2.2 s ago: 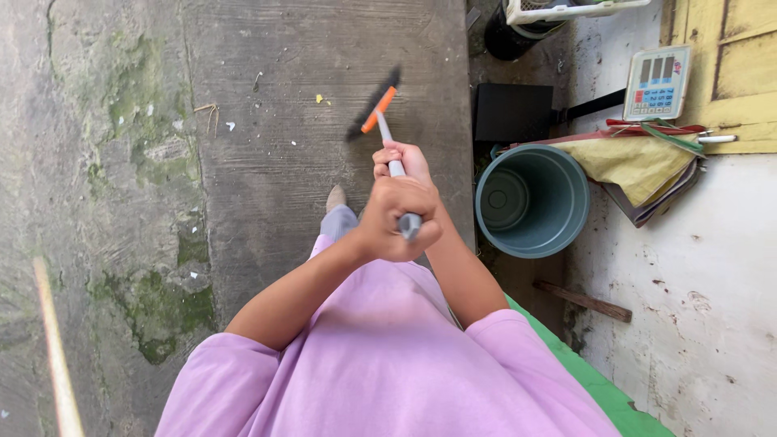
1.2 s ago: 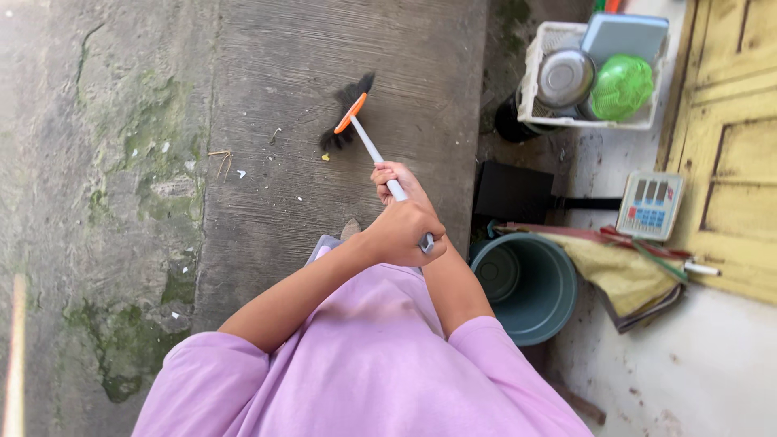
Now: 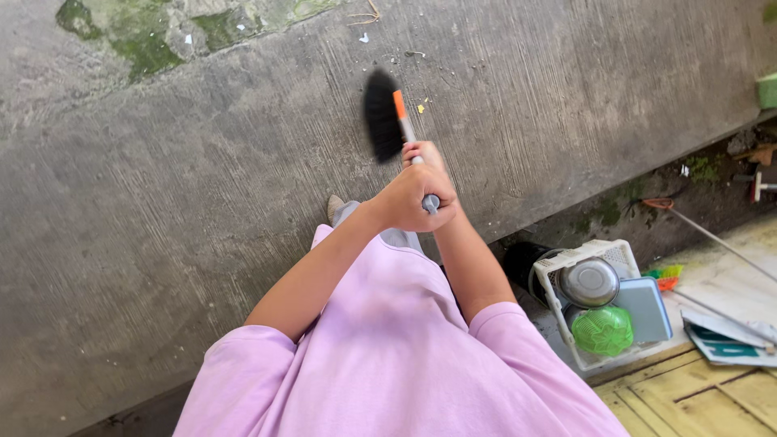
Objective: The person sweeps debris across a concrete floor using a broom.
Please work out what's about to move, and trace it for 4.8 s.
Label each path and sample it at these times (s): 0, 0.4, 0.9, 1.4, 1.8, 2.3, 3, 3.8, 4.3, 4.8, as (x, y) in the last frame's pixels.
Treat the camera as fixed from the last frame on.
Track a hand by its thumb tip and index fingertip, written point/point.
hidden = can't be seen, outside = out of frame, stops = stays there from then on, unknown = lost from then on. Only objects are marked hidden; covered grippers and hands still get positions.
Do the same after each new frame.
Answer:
broom with gray handle and orange head: (409, 132) (365, 111) (156, 112) (226, 10) (91, 24) outside outside outside outside outside
left hand: (449, 211)/(430, 209) (409, 208)/(383, 214) (305, 144)/(302, 145) (249, 83)/(235, 87) (142, 4)/outside outside outside outside outside outside
right hand: (405, 141)/(410, 145) (375, 131)/(389, 138) (207, 118)/(203, 126) (260, 35)/(274, 42) (182, 41)/(198, 40) (169, 6)/(178, 8) outside outside outside outside

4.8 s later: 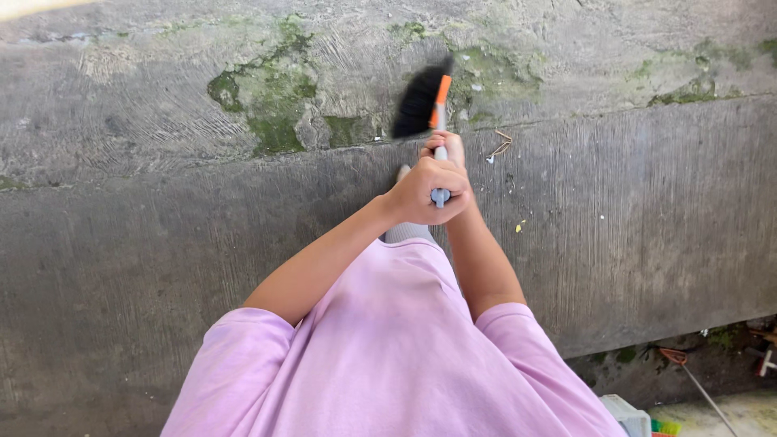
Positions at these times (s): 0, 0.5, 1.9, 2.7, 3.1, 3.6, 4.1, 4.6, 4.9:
broom with gray handle and orange head: (441, 127) (463, 47) outside outside outside outside outside outside outside
left hand: (463, 193)/(444, 196) (562, 111)/(538, 117) (639, 8)/outside outside outside outside outside outside outside
right hand: (433, 126)/(441, 136) (452, 77)/(466, 93) outside outside outside outside outside outside outside

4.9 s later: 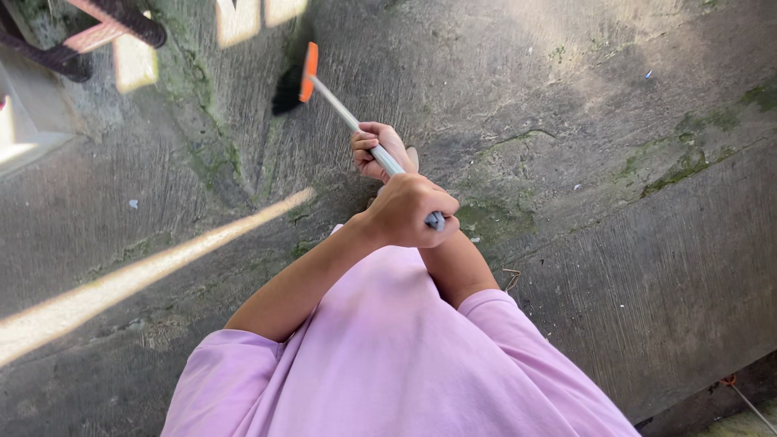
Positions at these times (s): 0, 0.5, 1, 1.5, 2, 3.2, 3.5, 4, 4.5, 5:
broom with gray handle and orange head: (351, 120) (535, 81) outside (517, 8) outside outside outside outside outside outside
left hand: (447, 217)/(428, 217) (540, 117)/(527, 122) (612, 93)/(592, 84) (530, 3)/outside outside outside outside outside outside outside
right hand: (359, 123)/(366, 132) (500, 102)/(508, 105) (472, 43)/(482, 52) (479, 54)/(486, 59) (562, 28)/(564, 39) (640, 33)/(636, 38) outside outside (751, 13)/(749, 10) outside

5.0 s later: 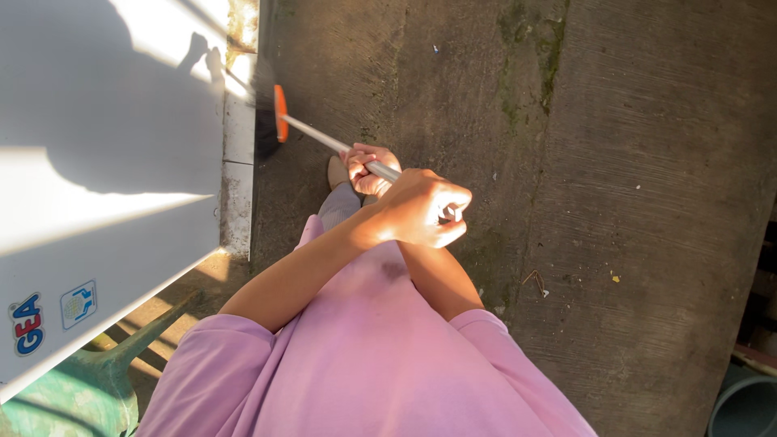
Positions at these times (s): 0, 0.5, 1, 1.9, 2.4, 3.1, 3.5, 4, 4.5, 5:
broom with gray handle and orange head: (336, 144) (406, 87) outside outside outside outside outside outside outside outside
left hand: (461, 217)/(440, 213) (420, 128)/(390, 132) (446, 43)/(421, 45) outside outside outside outside outside outside outside
right hand: (354, 145)/(348, 152) (408, 101)/(400, 101) (358, 30)/(354, 35) outside outside outside outside outside outside outside

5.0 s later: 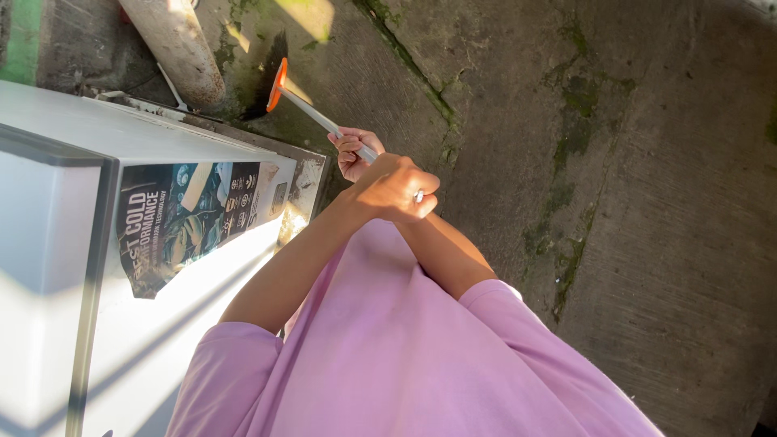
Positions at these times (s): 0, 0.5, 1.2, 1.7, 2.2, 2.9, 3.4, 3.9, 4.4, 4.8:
broom with gray handle and orange head: (328, 124) (406, 72) outside outside outside outside outside outside outside outside
left hand: (427, 195)/(410, 196) (466, 91)/(439, 103) outside outside outside outside outside outside outside outside
right hand: (343, 129)/(334, 134) (405, 89)/(417, 98) (403, 9)/(412, 22) outside outside outside outside outside outside outside

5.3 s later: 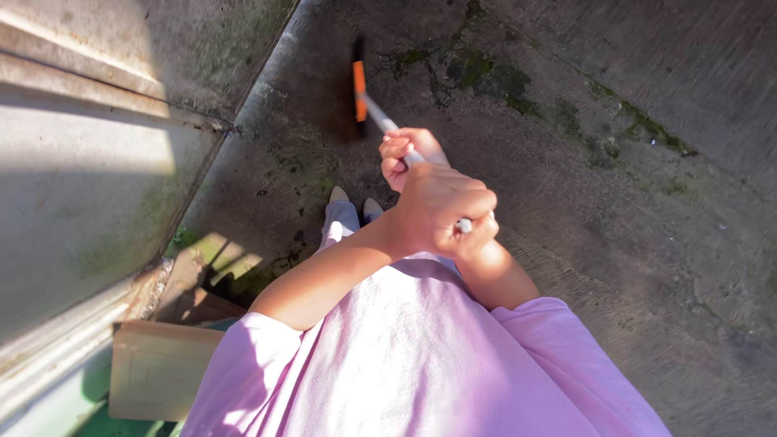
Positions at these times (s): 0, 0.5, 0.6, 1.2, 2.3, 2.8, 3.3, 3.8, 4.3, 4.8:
broom with gray handle and orange head: (385, 123) (389, 116) (462, 96) (657, 16) (709, 2) outside outside outside outside outside
left hand: (485, 212)/(461, 215) (468, 157)/(448, 162) (504, 143)/(478, 151) (723, 50)/(683, 54) (746, 4)/(712, 10) outside outside outside outside outside
right hand: (395, 129)/(407, 135) (400, 128)/(397, 134) (442, 109)/(447, 122) (583, 39)/(582, 64) (638, 25)/(638, 41) outside outside outside outside outside

